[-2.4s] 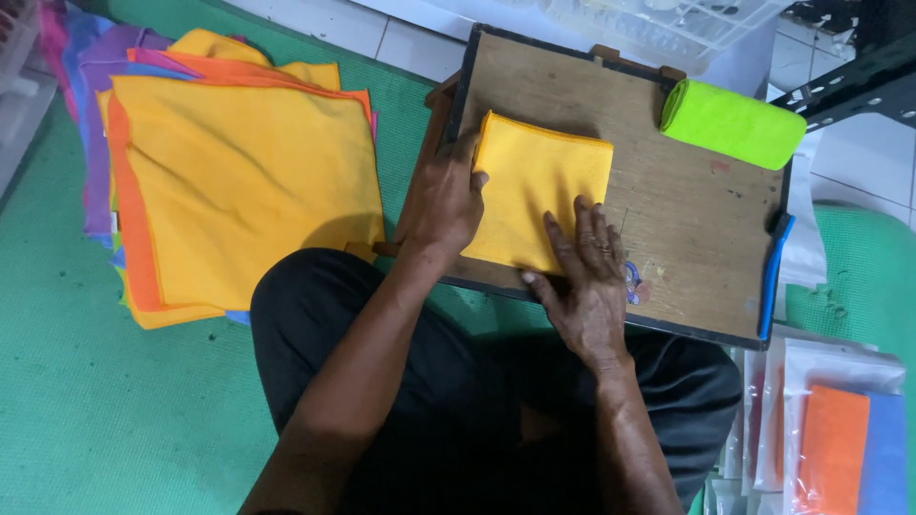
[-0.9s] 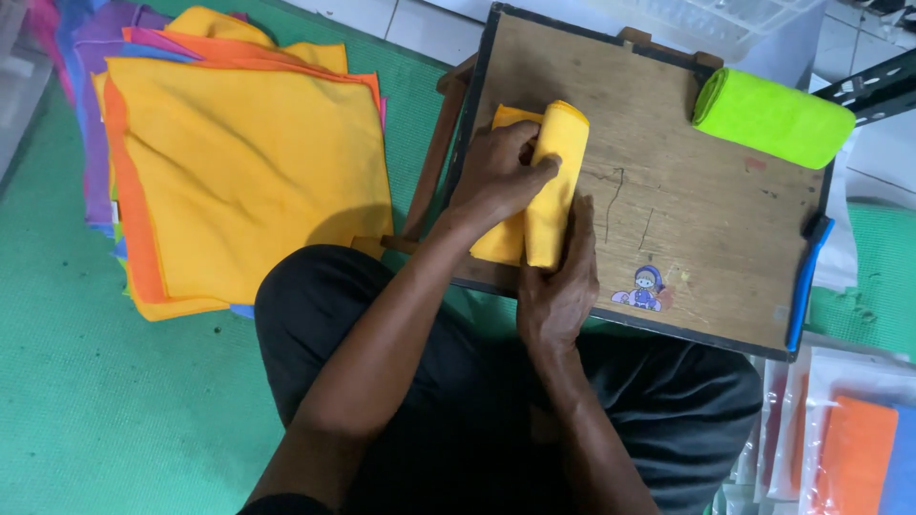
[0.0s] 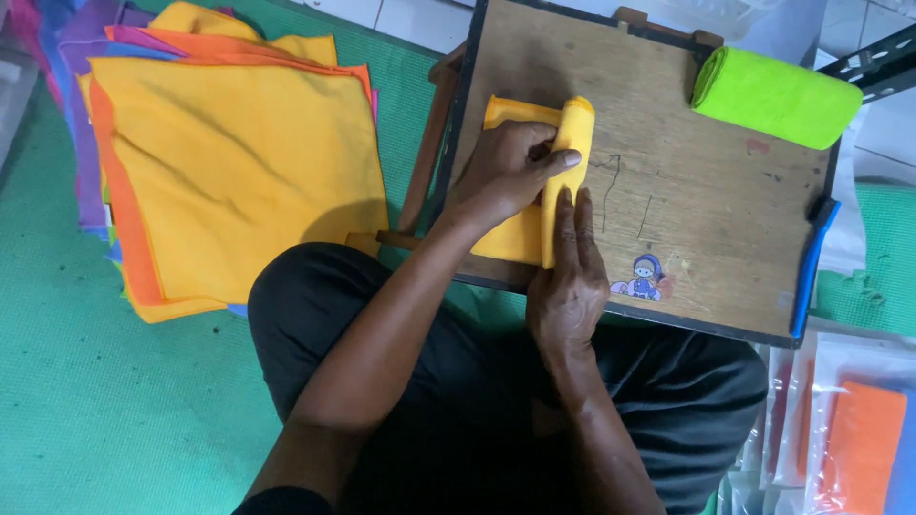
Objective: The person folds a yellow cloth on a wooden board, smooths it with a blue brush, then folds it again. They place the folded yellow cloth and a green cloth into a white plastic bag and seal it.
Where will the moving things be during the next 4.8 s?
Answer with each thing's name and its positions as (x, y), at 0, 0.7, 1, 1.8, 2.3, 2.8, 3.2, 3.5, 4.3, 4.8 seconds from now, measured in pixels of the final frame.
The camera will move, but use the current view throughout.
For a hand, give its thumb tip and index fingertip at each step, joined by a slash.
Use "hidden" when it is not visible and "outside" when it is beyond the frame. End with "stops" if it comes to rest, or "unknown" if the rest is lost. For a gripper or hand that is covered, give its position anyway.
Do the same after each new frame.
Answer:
yellow cloth: (551, 183) (545, 176) (545, 179) (539, 175) (489, 174) (490, 164) (470, 204) (521, 214) (784, 175) (767, 157)
left hand: (574, 156)/(559, 163) (560, 140)/(550, 118) (530, 159)/(557, 109) (590, 168)/(534, 113) (484, 154)/(466, 87) (469, 150)/(498, 58) (459, 139)/(481, 124) (474, 185)/(479, 145) (715, 150)/(683, 116) (718, 174)/(744, 114)
right hand: (562, 246)/(564, 194) (545, 254)/(542, 192) (510, 283)/(538, 203) (515, 238)/(559, 209) (490, 257)/(510, 187) (421, 272)/(479, 186) (463, 229)/(508, 186) (520, 245)/(538, 215) (799, 169)/(842, 155) (758, 152)/(808, 121)

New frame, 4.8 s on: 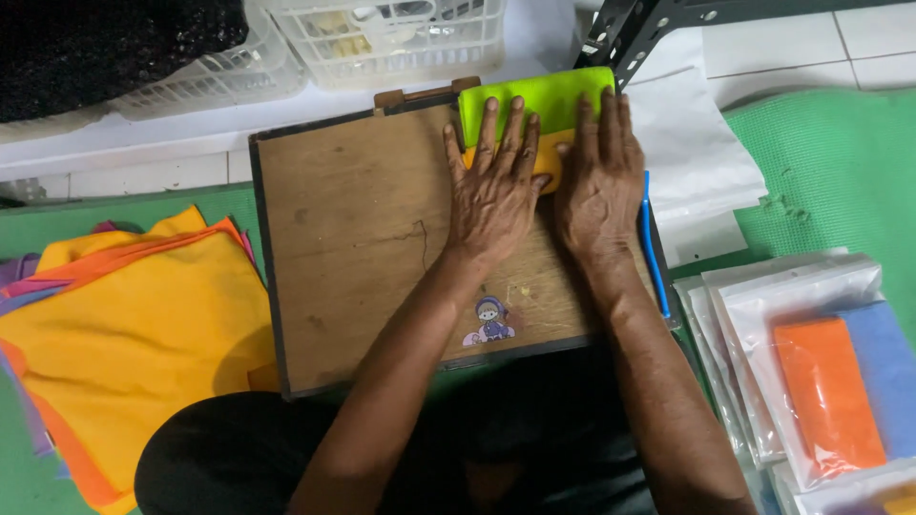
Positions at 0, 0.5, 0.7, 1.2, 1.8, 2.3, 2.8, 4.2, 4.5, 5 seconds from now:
yellow cloth: (544, 157) (547, 151) (579, 159) (530, 169) stops
blue toothbrush: (650, 246) (650, 246) (673, 228) (649, 243) (443, 186) (426, 194) stops
white plastic zip bag: (691, 147) (691, 147) (691, 147) (691, 147) (691, 147) (691, 147) (670, 125) outside (809, 216) (357, 311)
left hand: (549, 176)/(534, 117) (540, 182)/(541, 114) (542, 202)/(547, 136) (478, 306)/(467, 245) (426, 269)/(403, 208) (576, 233)/(590, 187) (690, 187)/(691, 188) (850, 100)/(886, 82) (686, 329)/(804, 293) (419, 393)/(413, 379)
right hand: (563, 146)/(589, 100) (552, 153)/(575, 97) (644, 205)/(676, 174) (647, 277)/(650, 271) (450, 218)/(451, 188) (660, 198)/(650, 185) (721, 207)/(749, 176) (866, 174)/(878, 185) (693, 312)/(733, 309) (435, 369)/(454, 394)

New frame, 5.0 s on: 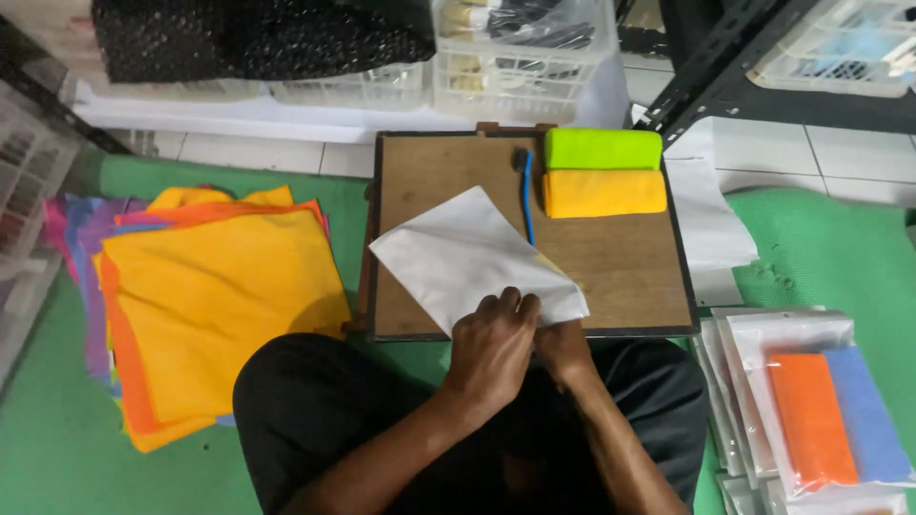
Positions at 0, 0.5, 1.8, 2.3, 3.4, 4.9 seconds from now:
yellow cloth: (604, 193) (604, 193) (604, 193) (604, 193) (602, 181) (523, 279)
white plastic zip bag: (477, 265) (457, 250) (444, 252) (437, 239) (418, 195) (422, 217)
left hand: (514, 335)/(524, 315) (502, 319)/(511, 301) (393, 207)/(357, 190) (425, 231)/(365, 190) (461, 269)/(462, 251) (470, 277)/(467, 285)
right hand: (524, 322)/(533, 346) (510, 337)/(509, 332) (398, 267)/(401, 211) (436, 313)/(430, 265) (617, 188)/(608, 155) (523, 277)/(536, 263)

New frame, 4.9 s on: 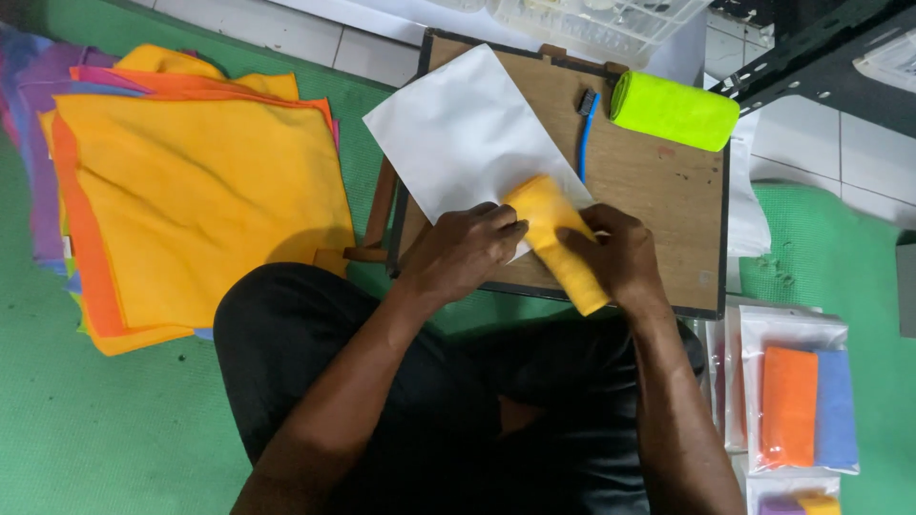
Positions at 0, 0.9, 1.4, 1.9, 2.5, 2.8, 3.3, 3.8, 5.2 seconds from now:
yellow cloth: (558, 243) (555, 218) (536, 191) (507, 158) (505, 149) (502, 142) stops
lime green cloth: (674, 112) (674, 112) (674, 112) (674, 112) (674, 112) (674, 112) (671, 111) (627, 202) (558, 309)
left hand: (513, 233)/(508, 241) (502, 252)/(530, 192) (515, 251)/(535, 200) (519, 259)/(540, 210) (520, 260)/(541, 212) (518, 260)/(540, 209) (527, 217)/(529, 192) (587, 260)/(575, 191) (505, 259)/(506, 241)
right hand: (557, 240)/(570, 226) (578, 264)/(589, 252) (564, 231)/(569, 225) (556, 203)/(555, 213) (545, 241)/(554, 210) (608, 234)/(590, 214) (695, 120)/(693, 82) (691, 173)/(666, 161) (555, 317)/(551, 295)

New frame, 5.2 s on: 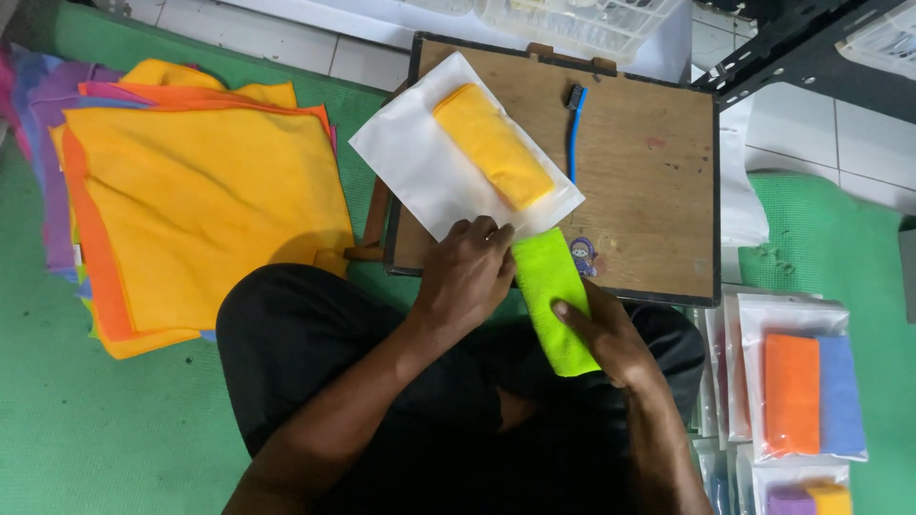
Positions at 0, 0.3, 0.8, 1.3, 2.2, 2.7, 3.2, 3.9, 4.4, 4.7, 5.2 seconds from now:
yellow cloth: (494, 146) (490, 151) (486, 160) (500, 166) (499, 158) (493, 166) (494, 167) (473, 149) stops
lime green cloth: (557, 300) (549, 286) (566, 296) (546, 301) (525, 272) (524, 275) (505, 249) (492, 241) (481, 222) (463, 195) (440, 173)
white plastic zip bag: (461, 160) (460, 163) (458, 171) (468, 168) (465, 166) (462, 175) (465, 177) (459, 181) (452, 172) stops
left hand: (503, 253)/(503, 236) (509, 251)/(517, 229) (503, 253)/(512, 236) (507, 256)/(521, 244) (512, 254)/(518, 243) (516, 256)/(518, 248) (519, 260)/(524, 253) (501, 232)/(492, 183) (492, 203)/(438, 145) (499, 208)/(419, 139) (501, 213)/(416, 139)
right hand: (553, 308)/(549, 288) (531, 288)/(526, 279) (556, 302)/(551, 280) (543, 305)/(525, 257) (516, 277)/(518, 270) (509, 290)/(517, 265) (520, 275)/(524, 253) (525, 290)/(525, 261) (527, 265)/(547, 238) (511, 245)/(525, 223) (485, 270)/(489, 240)

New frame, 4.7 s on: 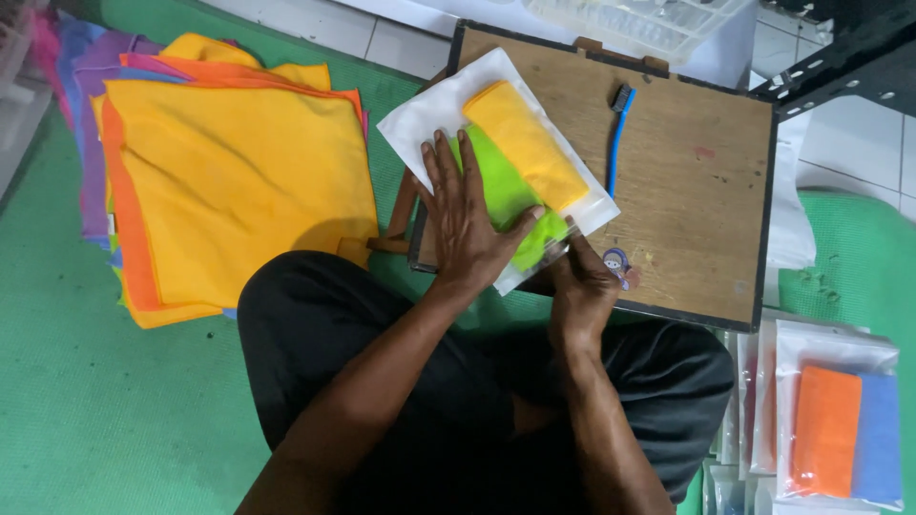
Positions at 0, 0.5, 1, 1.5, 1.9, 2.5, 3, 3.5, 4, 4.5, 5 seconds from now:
yellow cloth: (525, 145) (525, 145) (532, 150) (702, 388) (721, 477) (702, 209) (667, 70) (648, 99) (647, 113) (665, 123) (662, 142)
lime green cloth: (505, 195) (484, 171) (486, 180) (717, 314) (710, 374) (626, 246) (567, 201) (553, 220) (552, 230) (556, 238) (558, 249)
white plastic zip bag: (497, 169) (499, 168) (501, 169) (726, 278) (745, 338) (658, 197) (590, 153) (579, 171) (575, 181) (581, 190) (583, 206)
left hand: (542, 210)/(465, 134) (544, 216)/(462, 134) (520, 195)/(449, 142) (645, 269)/(633, 149) (700, 307)/(693, 259) (638, 119)/(621, 133) (562, 88)/(556, 91) (565, 110)/(562, 101) (582, 126)/(574, 125) (591, 144)/(576, 147) (599, 163)/(575, 176)
right hand: (551, 249)/(568, 228) (524, 275)/(530, 244) (558, 237)/(547, 218) (901, 279)/(873, 261) outside (760, 216)/(771, 209) (673, 194)/(677, 201) (646, 214)/(653, 207) (637, 220)/(642, 204) (632, 227)/(635, 208) (625, 236)/(624, 216)

